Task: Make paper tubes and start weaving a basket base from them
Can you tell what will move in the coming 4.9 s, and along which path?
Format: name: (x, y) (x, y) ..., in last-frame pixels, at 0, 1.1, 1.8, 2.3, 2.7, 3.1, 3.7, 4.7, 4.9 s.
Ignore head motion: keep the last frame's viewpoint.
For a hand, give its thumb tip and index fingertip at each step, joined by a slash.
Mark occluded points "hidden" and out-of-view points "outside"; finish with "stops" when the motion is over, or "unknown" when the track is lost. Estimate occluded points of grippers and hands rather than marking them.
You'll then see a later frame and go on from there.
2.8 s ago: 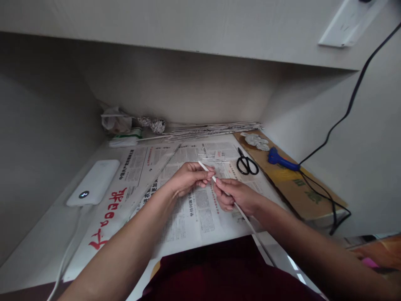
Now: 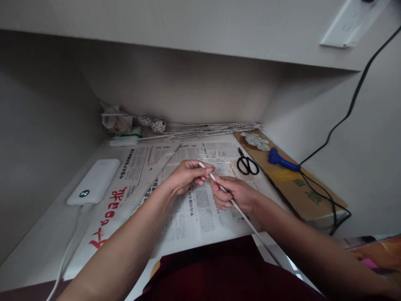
thin rolled paper tube: (244, 216) (225, 190) (251, 191) (240, 149) (210, 133) (214, 135) (226, 140) (213, 121) (222, 137)
long white newspaper strip: (153, 176) (153, 176) (153, 176) (153, 176) (153, 176) (135, 182) (150, 171) (174, 157) (174, 157)
left hand: (213, 170)/(213, 169) (173, 138)/(178, 144) (186, 147)/(190, 150) (204, 172)/(206, 174) (205, 175)/(207, 175) (205, 176)/(205, 173) unknown
right hand: (216, 176)/(218, 189) (230, 195)/(235, 209) (253, 198)/(260, 208) (241, 139)/(241, 147) (192, 127)/(191, 132) (173, 159)/(164, 156) (198, 155)/(192, 152) (214, 125)/(211, 124) (209, 127)/(210, 126)

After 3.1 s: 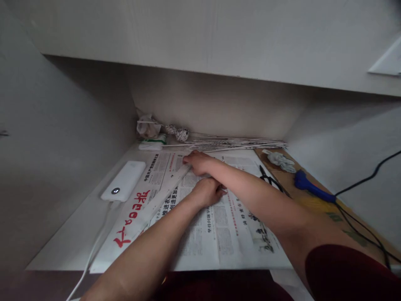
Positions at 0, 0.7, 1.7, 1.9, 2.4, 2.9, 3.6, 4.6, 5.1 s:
thin rolled paper tube: (237, 150) (250, 157) (234, 141) (236, 154) stops
long white newspaper strip: (164, 189) (182, 181) (203, 174) (203, 173) (207, 170) (221, 171) (235, 214) (211, 220) (219, 217)
right hand: (193, 169)/(185, 165) (220, 169)/(214, 165) (237, 139)/(233, 138) (231, 141)/(231, 140) (222, 172)/(220, 170) (230, 171)/(234, 180) (232, 163)/(225, 167) (227, 165)/(227, 174) (267, 158)/(275, 157)

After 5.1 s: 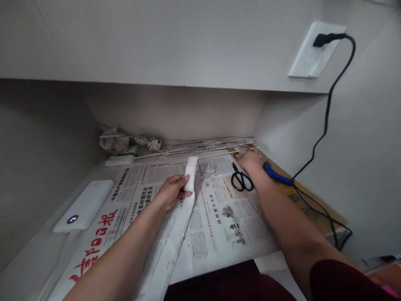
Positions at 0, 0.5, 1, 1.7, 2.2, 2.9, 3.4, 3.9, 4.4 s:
long white newspaper strip: (179, 224) (183, 221) (182, 221) (179, 218) (183, 229) (192, 246) (156, 250) (162, 249) (183, 231)
left hand: (192, 177)/(189, 182) (194, 179)/(193, 185) (194, 179)/(193, 185) (189, 175)/(187, 179) (186, 185)/(188, 188) (184, 198)/(191, 208) unknown
right hand: (237, 155)/(244, 153) (243, 154)/(247, 157) (209, 165)/(211, 171) (199, 175)/(201, 178) (193, 183)/(194, 185) (194, 184)/(188, 185) (200, 176)/(198, 177) (200, 177)/(196, 180) (195, 184)/(190, 188)

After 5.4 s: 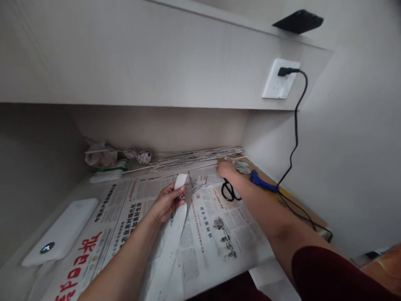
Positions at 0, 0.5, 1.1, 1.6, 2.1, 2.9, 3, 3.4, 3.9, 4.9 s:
thin rolled paper tube: (208, 165) (201, 160) (201, 159) hidden hidden hidden hidden hidden hidden hidden
long white newspaper strip: (174, 234) (171, 234) (173, 230) (171, 233) (171, 247) (166, 254) (169, 252) (172, 248) (168, 251) (175, 248)
crumpled grey-white cloth: (242, 167) (242, 167) (242, 167) (237, 160) (216, 160) (215, 165) (230, 156) (232, 162) stops
left hand: (186, 187)/(184, 188) (186, 187)/(184, 189) (186, 186)/(184, 189) (186, 185)/(185, 187) (192, 189)/(194, 185) (186, 181)/(188, 187) (178, 176)/(190, 182) (190, 190)/(192, 180) (189, 188)/(189, 183) (177, 182)/(178, 174)
right hand: (217, 166)/(218, 164) (209, 161)/(212, 158) (210, 161)/(210, 157) (222, 161)/(227, 156) (218, 166)/(210, 158) (225, 168)/(213, 160) (235, 158)/(226, 150) (235, 164)/(230, 158) (192, 175)/(190, 182) (196, 178)/(195, 185)

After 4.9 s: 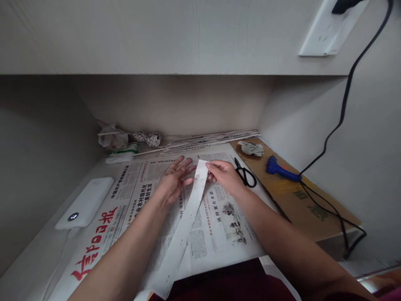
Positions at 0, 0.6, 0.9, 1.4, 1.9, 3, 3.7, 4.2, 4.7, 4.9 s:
long white newspaper strip: (183, 230) (181, 233) (181, 230) (177, 231) stops
left hand: (185, 165)/(187, 158) (187, 163)/(200, 166) (191, 165)/(202, 170) (199, 173)/(199, 175) (201, 173)/(202, 177) (199, 171)/(201, 176) (202, 173)/(202, 179) (201, 172)/(201, 179) (202, 174)/(201, 180) (203, 174)/(203, 180)
right hand: (205, 163)/(205, 170) (198, 174)/(199, 168) (200, 170)/(201, 168) (213, 157)/(209, 159) (201, 169)/(199, 170) (202, 169)/(197, 172) (201, 173)/(196, 173) (202, 173)/(197, 174) (202, 172)/(199, 172) (202, 171)/(200, 173)

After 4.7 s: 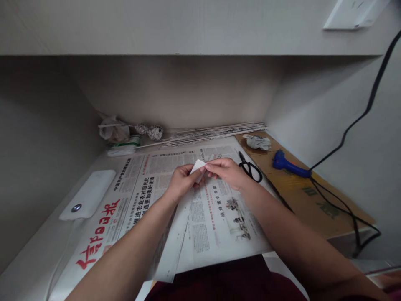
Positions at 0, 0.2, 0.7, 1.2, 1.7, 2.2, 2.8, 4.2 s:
right hand: (205, 166)/(202, 166) (206, 165)/(203, 167) (206, 163)/(206, 165) (231, 144)/(229, 163) unknown

